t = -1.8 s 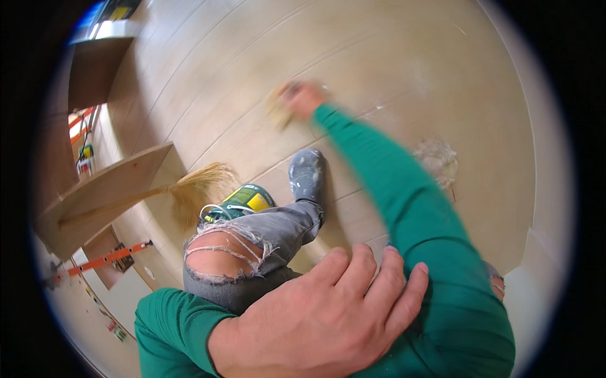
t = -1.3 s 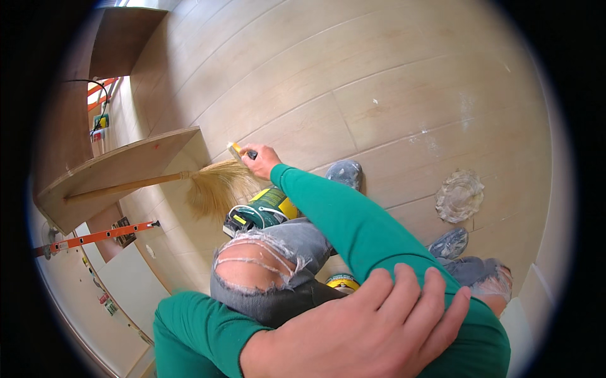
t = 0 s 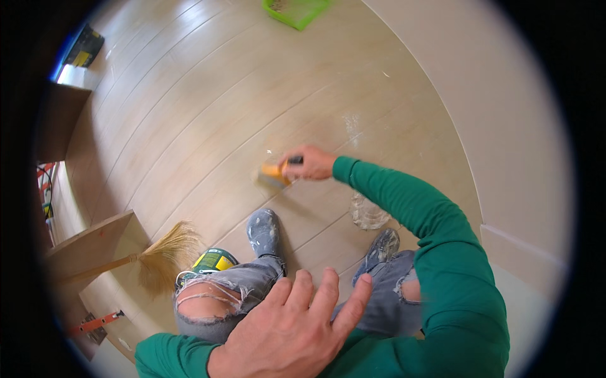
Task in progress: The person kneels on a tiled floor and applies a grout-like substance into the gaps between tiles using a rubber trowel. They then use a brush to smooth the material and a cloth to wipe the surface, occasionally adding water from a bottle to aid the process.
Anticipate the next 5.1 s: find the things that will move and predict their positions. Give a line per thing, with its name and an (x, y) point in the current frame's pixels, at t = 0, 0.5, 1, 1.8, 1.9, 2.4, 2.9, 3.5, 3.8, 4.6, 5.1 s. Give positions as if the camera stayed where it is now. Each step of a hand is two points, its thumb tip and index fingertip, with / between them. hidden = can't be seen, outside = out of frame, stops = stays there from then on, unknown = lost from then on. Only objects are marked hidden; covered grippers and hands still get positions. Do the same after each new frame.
orange-handled paintbrush: (277, 171) (319, 165) (332, 177) (414, 263) (410, 270) (423, 241) hidden hidden hidden hidden hidden
plastic bottle with red label and blue cap: hidden hidden hidden hidden hidden (367, 319) (390, 318) (505, 255) (515, 207) (336, 190) (343, 182)
left hand: (336, 321)/(362, 281) (328, 334)/(345, 283) (319, 338)/(344, 291) (285, 311)/(301, 280) (284, 300)/(302, 270) (293, 168)/(291, 143) (437, 306)/(455, 263) outside outside (382, 346)/(400, 317) (381, 349)/(399, 320)
right hand: (288, 167)/(285, 161) (335, 167)/(328, 160) (342, 178)/(336, 172) (432, 253)/(423, 256) (416, 273)/(408, 270) (339, 313)/(349, 319) (392, 311)/(393, 314) (499, 253)/(505, 246) (514, 209)/(514, 190) (325, 194)/(343, 186) (333, 186)/(349, 183)

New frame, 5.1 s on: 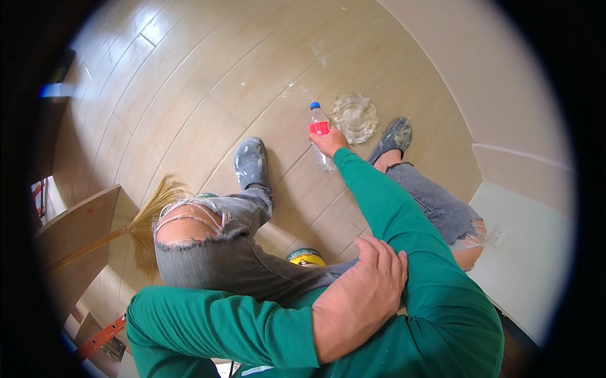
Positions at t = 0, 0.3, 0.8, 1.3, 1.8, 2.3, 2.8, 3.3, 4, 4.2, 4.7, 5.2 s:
plastic bottle with red label and blue cap: (320, 133) (322, 146) (325, 118) (324, 85) (325, 92) (329, 105) (348, 88) (361, 99) (375, 109) (370, 115) (349, 123) (364, 127)
left hand: (381, 285)/(395, 248) (382, 289)/(395, 255) (381, 295)/(393, 260) (381, 291)/(385, 252) (378, 295)/(380, 259) (379, 306)/(380, 274) (374, 299)/(386, 263) (372, 299)/(383, 267) (376, 294)/(389, 262) (377, 295)/(392, 262) (378, 297)/(390, 265) (376, 301)/(392, 268)
right hand: (310, 137)/(327, 133) (311, 150)/(330, 147) (314, 122)/(333, 117) (313, 90)/(328, 88) (314, 95)/(328, 96) (318, 108)/(334, 109) (337, 88)/(351, 94) (352, 95)/(367, 103) (367, 104)/(375, 116) (360, 112)/(374, 119) (341, 126)/(352, 124) (354, 125)/(365, 132)

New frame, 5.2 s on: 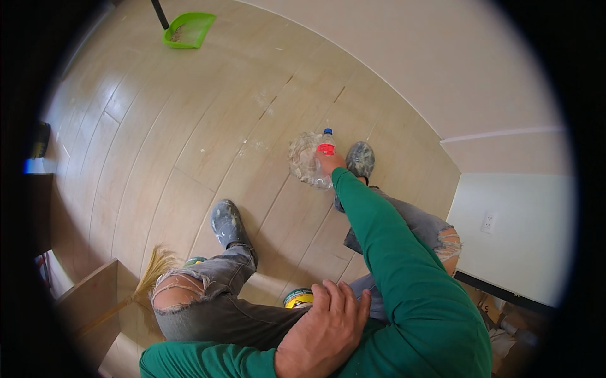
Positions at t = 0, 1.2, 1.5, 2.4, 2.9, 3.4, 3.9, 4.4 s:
plastic bottle with red label and blue cap: (326, 152) (343, 165) (332, 170) (296, 184) (290, 201) (238, 186) (241, 185) (265, 189)
left hand: (351, 323)/(360, 288) (347, 316)/(362, 283) (348, 314)/(362, 282) (345, 312)/(356, 280) (359, 323)/(372, 291) (375, 340)/(392, 308) (364, 349)/(380, 314) (361, 340)/(377, 309)
right hand: (315, 153)/(330, 156) (335, 161)/(348, 171) (323, 169)/(338, 174) (287, 192)/(303, 180) (281, 209)/(298, 199) (231, 197)/(248, 181) (232, 196)/(251, 181) (256, 196)/(275, 185)

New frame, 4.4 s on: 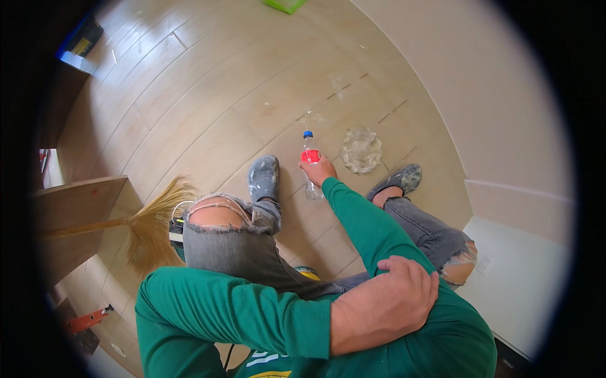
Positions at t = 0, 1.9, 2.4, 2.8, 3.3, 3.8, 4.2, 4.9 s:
plastic bottle with red label and blue cap: (311, 161) (354, 185) (325, 208) (426, 159) (477, 222) (455, 209) (447, 205) (432, 203)
left hand: (409, 296)/(428, 267) (402, 291)/(420, 265) (392, 263)/(397, 250) (339, 96)/(332, 63) (361, 141)/(355, 110) (357, 143)/(354, 110) (360, 142)/(358, 110) (377, 167)/(374, 135)
right hand: (301, 164)/(319, 162) (342, 186)/(361, 181) (312, 212)/(325, 197) (412, 170)/(429, 148) (468, 216)/(481, 212) (442, 220)/(439, 212) (440, 216)/(441, 212) (397, 216)/(404, 217)

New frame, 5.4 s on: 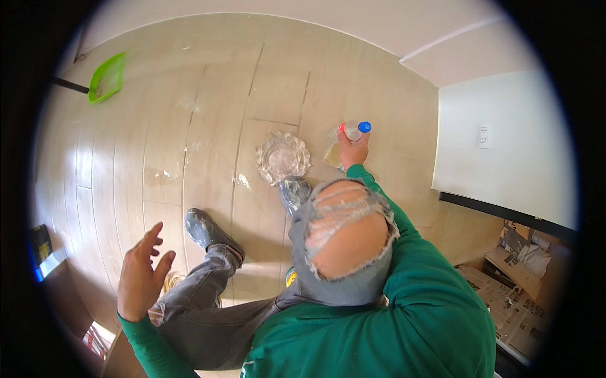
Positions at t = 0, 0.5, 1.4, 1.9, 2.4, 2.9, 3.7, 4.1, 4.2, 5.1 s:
round off-white cloth: (283, 159) (283, 159) (273, 112) (276, 134) (272, 100) (266, 82) (264, 100) (267, 64) (268, 76) (271, 109)
left hand: (169, 256)/(159, 223) (176, 254)/(168, 221) (172, 248)/(165, 221) (168, 241)/(164, 210) (171, 247)/(162, 221) (166, 253)/(158, 227) (164, 249)/(155, 223) (168, 255)/(161, 230) stops
right hand: (340, 130)/(358, 128) (342, 142)/(358, 136) (264, 132)/(267, 109) (265, 139)/(266, 115) (259, 107)/(264, 88) (250, 93)/(260, 72) (254, 129)/(258, 105) (253, 77)/(262, 57) (256, 92)/(264, 72) (257, 114)/(262, 91)

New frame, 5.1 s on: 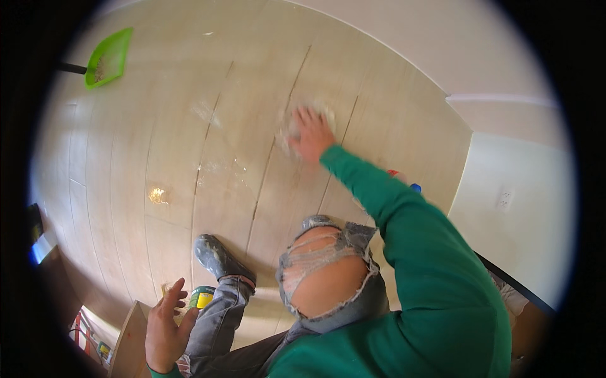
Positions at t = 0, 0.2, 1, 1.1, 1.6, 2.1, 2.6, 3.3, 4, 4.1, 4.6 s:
round off-white cloth: (306, 129) (306, 64) (284, 71) (282, 63) (277, 81) (280, 105) (285, 75) (250, 111) (243, 103) (247, 82) (281, 52)
left hand: (197, 314)/(182, 282) (195, 313)/(183, 283) (192, 312)/(173, 281) (194, 313)/(177, 281) (190, 316)/(172, 284) (186, 314)/(168, 280) (186, 316)/(168, 282) (185, 313)/(166, 279) (183, 314)/(164, 278) stops
right hand: (288, 130)/(297, 102) (284, 77)/(297, 56) (261, 84)/(270, 61) (252, 79)/(263, 56) (257, 94)/(266, 68) (264, 112)/(270, 84) (265, 88)/(273, 64) (234, 114)/(238, 87) (229, 110)/(229, 84) (228, 106)/(229, 79) (257, 72)/(266, 50)

